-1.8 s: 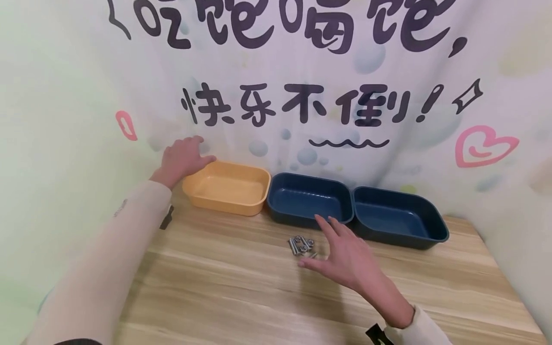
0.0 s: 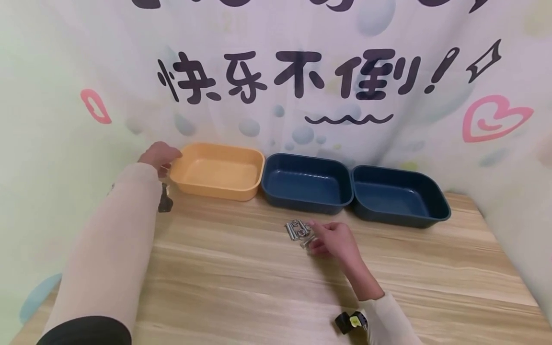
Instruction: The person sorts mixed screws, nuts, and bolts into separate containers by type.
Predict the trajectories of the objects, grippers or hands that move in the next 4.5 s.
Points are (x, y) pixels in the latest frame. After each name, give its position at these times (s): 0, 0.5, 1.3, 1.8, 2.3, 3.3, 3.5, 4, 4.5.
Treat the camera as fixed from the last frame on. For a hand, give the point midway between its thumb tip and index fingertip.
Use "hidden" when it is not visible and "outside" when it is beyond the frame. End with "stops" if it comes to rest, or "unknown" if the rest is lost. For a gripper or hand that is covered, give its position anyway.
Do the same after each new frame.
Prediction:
silver bolt: (307, 242) (307, 244) (307, 247) (308, 241) (295, 222) (262, 196) (255, 193) (247, 181) (248, 174)
right hand: (310, 226) (309, 234) (307, 244) (309, 236) (293, 217) (262, 191) (257, 187) (250, 177) (251, 169)

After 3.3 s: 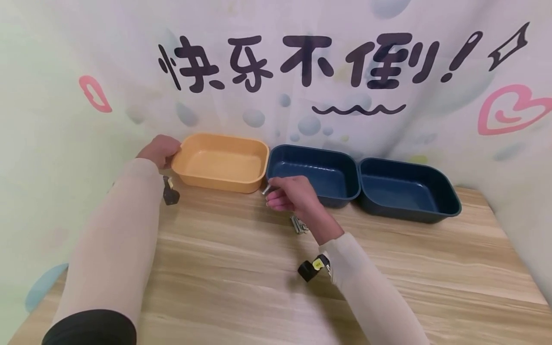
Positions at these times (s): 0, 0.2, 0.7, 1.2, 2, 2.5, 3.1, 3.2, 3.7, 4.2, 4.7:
silver bolt: (267, 190) (260, 186) (251, 174) (252, 167) (192, 169) stops
right hand: (267, 185) (262, 180) (255, 170) (255, 161) (259, 163) (274, 180) (289, 200) (290, 203) (289, 214) stops

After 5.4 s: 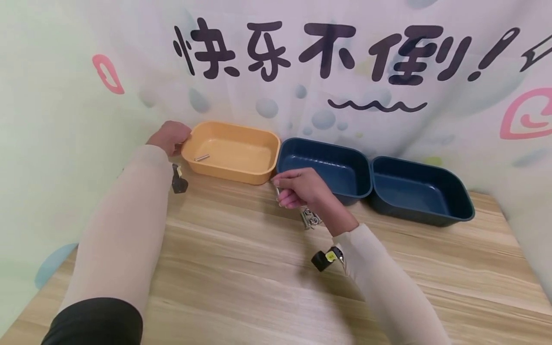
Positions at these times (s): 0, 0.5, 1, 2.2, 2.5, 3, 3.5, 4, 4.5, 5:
silver bolt: (278, 191) (263, 170) (262, 155) (258, 150) stops
right hand: (273, 182) (258, 162) (259, 146) (276, 153) (283, 165) (293, 184) (302, 206) (301, 216) (299, 221) (298, 225)

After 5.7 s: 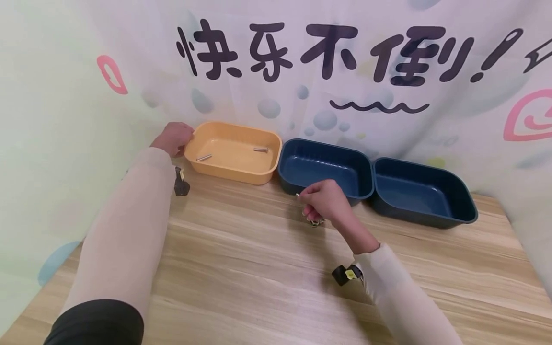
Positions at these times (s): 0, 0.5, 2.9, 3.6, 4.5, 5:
silver bolt: (298, 196) (287, 174) hidden hidden hidden hidden
right hand: (298, 199) (285, 177) (273, 150) (292, 162) (307, 193) (314, 206)

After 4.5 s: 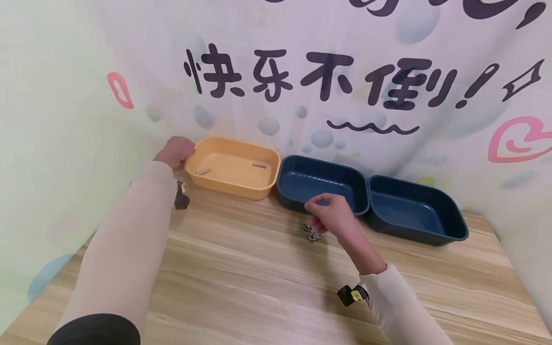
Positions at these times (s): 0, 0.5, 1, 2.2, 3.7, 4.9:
silver bolt: (314, 232) (312, 228) (312, 228) (304, 209) (271, 174) (271, 174)
right hand: (305, 206) (312, 219) (312, 229) (302, 214) (271, 163) (281, 161)

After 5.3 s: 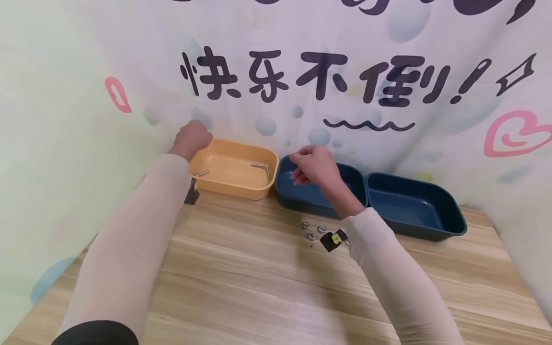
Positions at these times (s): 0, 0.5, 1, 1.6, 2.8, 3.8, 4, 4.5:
silver hex nut: (310, 236) (310, 236) (310, 236) (310, 236) (310, 234) (311, 227) (311, 220) (310, 199)
left hand: (203, 138) (241, 143) (261, 158) (274, 166) stops
right hand: (290, 158) (305, 170) (313, 199) (312, 228) (307, 236) (309, 229) (309, 222) (306, 200)

